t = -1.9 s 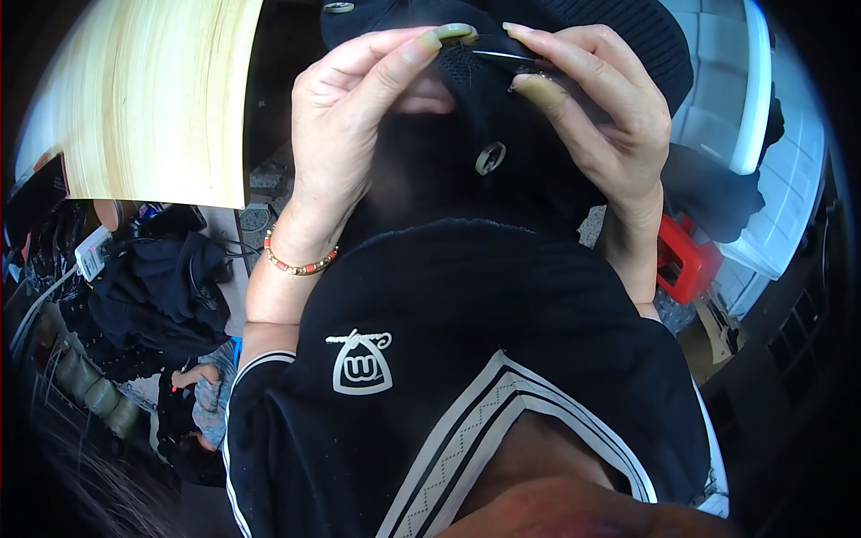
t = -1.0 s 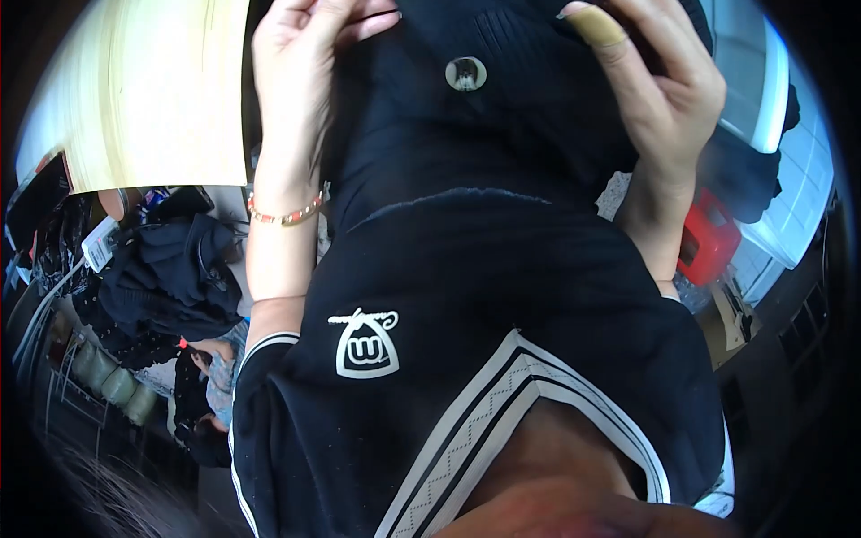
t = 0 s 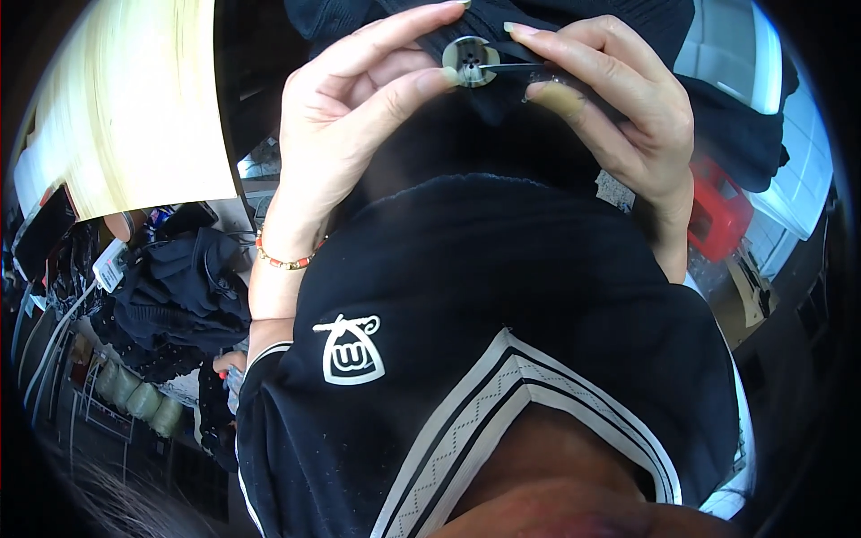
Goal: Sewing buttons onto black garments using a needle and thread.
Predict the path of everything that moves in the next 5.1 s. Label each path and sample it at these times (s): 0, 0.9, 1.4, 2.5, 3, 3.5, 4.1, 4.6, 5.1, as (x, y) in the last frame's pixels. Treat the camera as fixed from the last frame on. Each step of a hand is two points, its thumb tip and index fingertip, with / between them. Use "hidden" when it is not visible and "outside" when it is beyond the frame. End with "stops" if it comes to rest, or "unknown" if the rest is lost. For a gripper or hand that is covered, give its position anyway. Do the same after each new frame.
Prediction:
black buttoned cardigan: (498, 94) (493, 94) (484, 96) (482, 87) stops
small metal thread snips: (531, 65) (552, 36) (519, 52) (501, 39) (500, 44) (488, 39) (484, 32) (491, 36) (481, 32)
left hand: (423, 81)/(423, 13) (448, 88)/(445, 10) (422, 65)/(426, 23) (403, 34)/(421, 16) (406, 34)/(420, 13) (401, 35)/(424, 14) (399, 35)/(421, 18) (407, 31)/(425, 11) (404, 34)/(422, 17)
right hand: (540, 96)/(512, 37) (545, 65)/(539, 4) (516, 81)/(496, 16) (522, 71)/(489, 20) (522, 73)/(484, 26) (505, 62)/(488, 4) (508, 63)/(494, 6) (508, 65)/(480, 8) (500, 55)/(490, 5)

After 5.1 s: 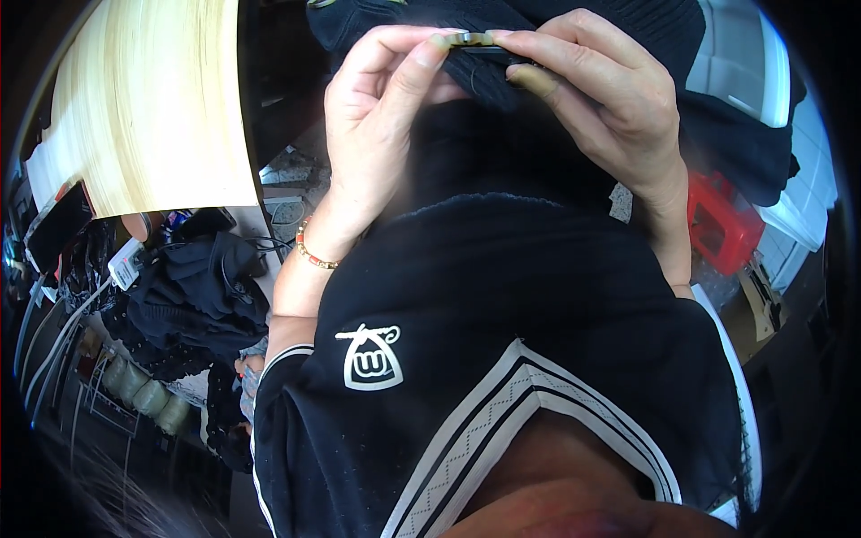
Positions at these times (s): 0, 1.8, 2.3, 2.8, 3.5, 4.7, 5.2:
black buttoned cardigan: hidden hidden hidden hidden (754, 75) hidden (690, 60)
small metal thread snips: (500, 52) (813, 187) (801, 129) (792, 103) (740, 99) hidden (539, 257)

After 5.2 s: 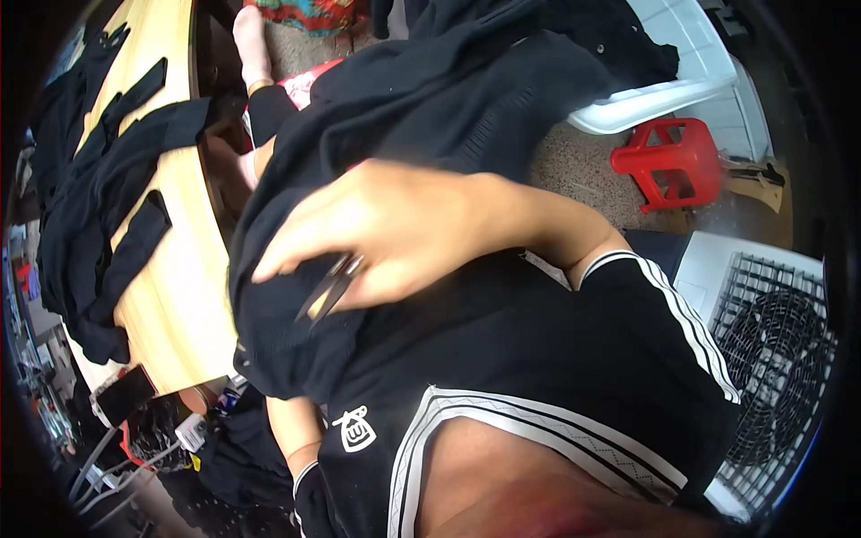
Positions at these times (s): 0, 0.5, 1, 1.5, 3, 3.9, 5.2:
black buttoned cardigan: (404, 134) (429, 173) (460, 131) (340, 217) (365, 214) (354, 214) (318, 204)
small metal thread snips: (332, 286) (534, 124) (321, 385) (511, 130) (387, 234) (335, 77) (303, 160)
left hand: (292, 239)/(307, 199) (357, 203)/(342, 158) (366, 184)/(365, 123) (198, 234)/(200, 201) (356, 302)/(353, 287) (315, 247)/(298, 232) (277, 218)/(270, 196)
right hand: (333, 313)/(275, 271) (509, 120)/(529, 108) (337, 424)/(348, 382) (453, 138)/(438, 131) (375, 249)/(386, 242) (294, 101)/(291, 97) (285, 181)/(269, 173)

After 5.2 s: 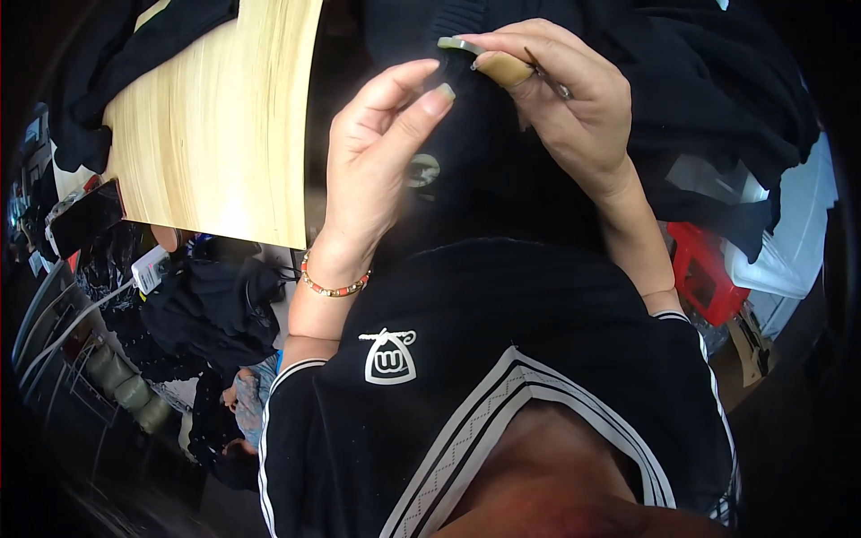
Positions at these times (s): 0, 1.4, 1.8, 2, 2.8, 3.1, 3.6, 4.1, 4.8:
black buttoned cardigan: (511, 134) (488, 159) (483, 169) (482, 168) (477, 173) (485, 168) (500, 157) (498, 157) (501, 164)
small metal thread snips: (546, 74) (523, 91) (503, 96) (501, 94) (508, 113) (495, 94) (572, 56) (517, 89) (518, 87)
left hand: (436, 103)/(438, 62) (415, 96)/(410, 39) (422, 107)/(402, 41) (425, 112)/(409, 47) (442, 114)/(408, 45) (422, 116)/(415, 42) (451, 103)/(454, 52) (438, 98)/(445, 56) (453, 112)/(457, 69)
right hand: (496, 72)/(474, 41) (490, 112)/(478, 48) (492, 124)/(476, 58) (488, 121)/(473, 54) (480, 109)/(456, 53) (473, 90)/(452, 54) (490, 72)/(482, 50) (513, 115)/(515, 76) (517, 107)/(511, 66)

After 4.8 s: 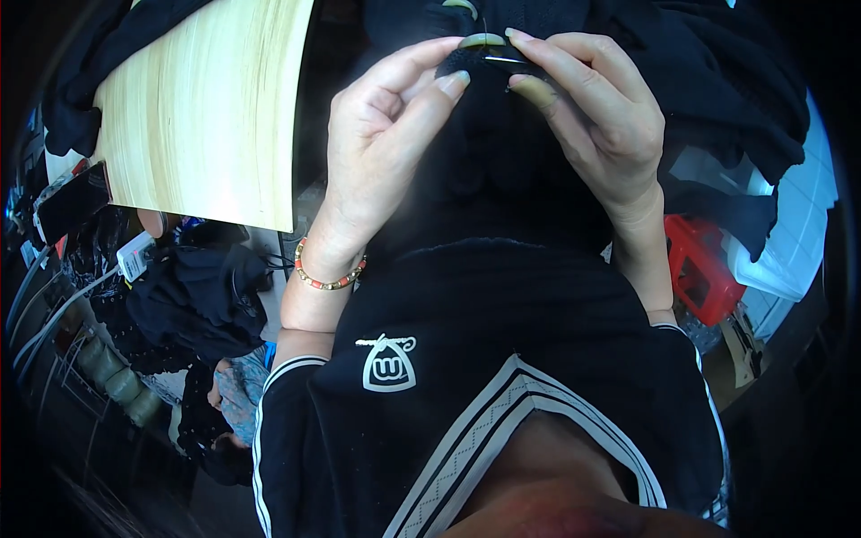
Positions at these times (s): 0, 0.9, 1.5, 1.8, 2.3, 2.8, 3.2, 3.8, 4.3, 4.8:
black buttoned cardigan: (504, 141) (505, 139) (500, 142) (498, 141) (491, 140) (487, 161) (490, 161) (542, 115) (571, 121) (519, 169)
small metal thread snips: (525, 62) (523, 60) (509, 62) (515, 56) (500, 61) (532, 59) (514, 58) (717, 37) (745, 54) (564, 125)
left hand: (455, 84)/(461, 42) (459, 77)/(467, 47) (452, 82)/(461, 50) (439, 78)/(454, 46) (427, 75)/(446, 43) (420, 113)/(418, 23) (456, 100)/outside (390, 119)/(436, 92) (445, 135)/(467, 105) (455, 111)/(475, 69)
right hand: (522, 83)/(518, 39) (519, 78)/(519, 39) (522, 78)/(517, 47) (515, 81)/(516, 41) (512, 80)/(505, 40) (462, 89)/(480, 49) (454, 67)/(459, 32) outside (694, 17)/(694, 5) (526, 111)/(516, 46)

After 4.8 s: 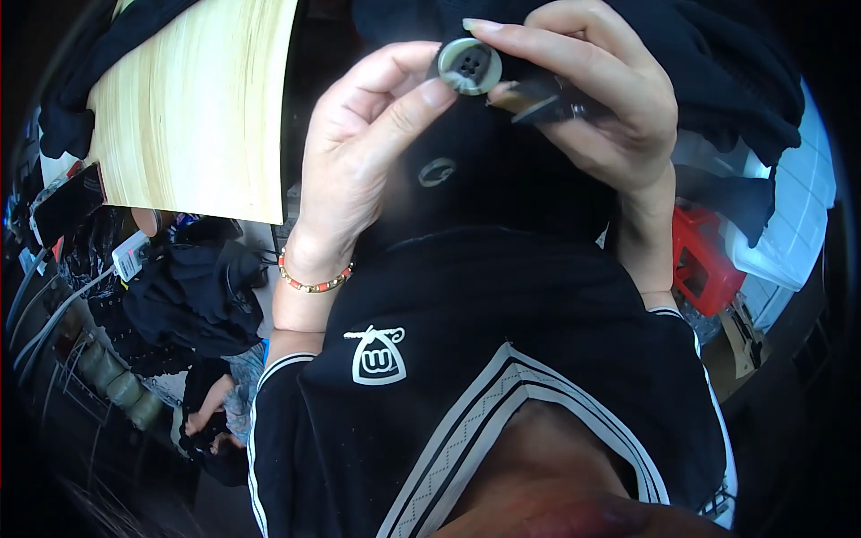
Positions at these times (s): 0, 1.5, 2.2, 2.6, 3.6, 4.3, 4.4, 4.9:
black buttoned cardigan: (504, 148) (520, 139) (515, 146) (514, 147) (522, 135) (522, 133) (533, 134) (514, 150)
small metal thread snips: (549, 102) (542, 67) (534, 70) (527, 69) (595, 34) (633, 13) (615, 27) (575, 92)
left hand: (437, 93)/(457, 51) (468, 83)/(464, 22) (472, 87)/(483, 35) (465, 85)/(479, 37) (458, 138)/(452, 100) (452, 126)/(435, 32) (463, 120)/(469, 19) (467, 103)/(486, 43)
right hand: (510, 90)/(495, 24) (539, 102)/(527, 44) (537, 107)/(526, 50) (537, 106)/(521, 61) (551, 28)/(570, 26) outside (550, 5)/outside (521, 96)/(510, 46)

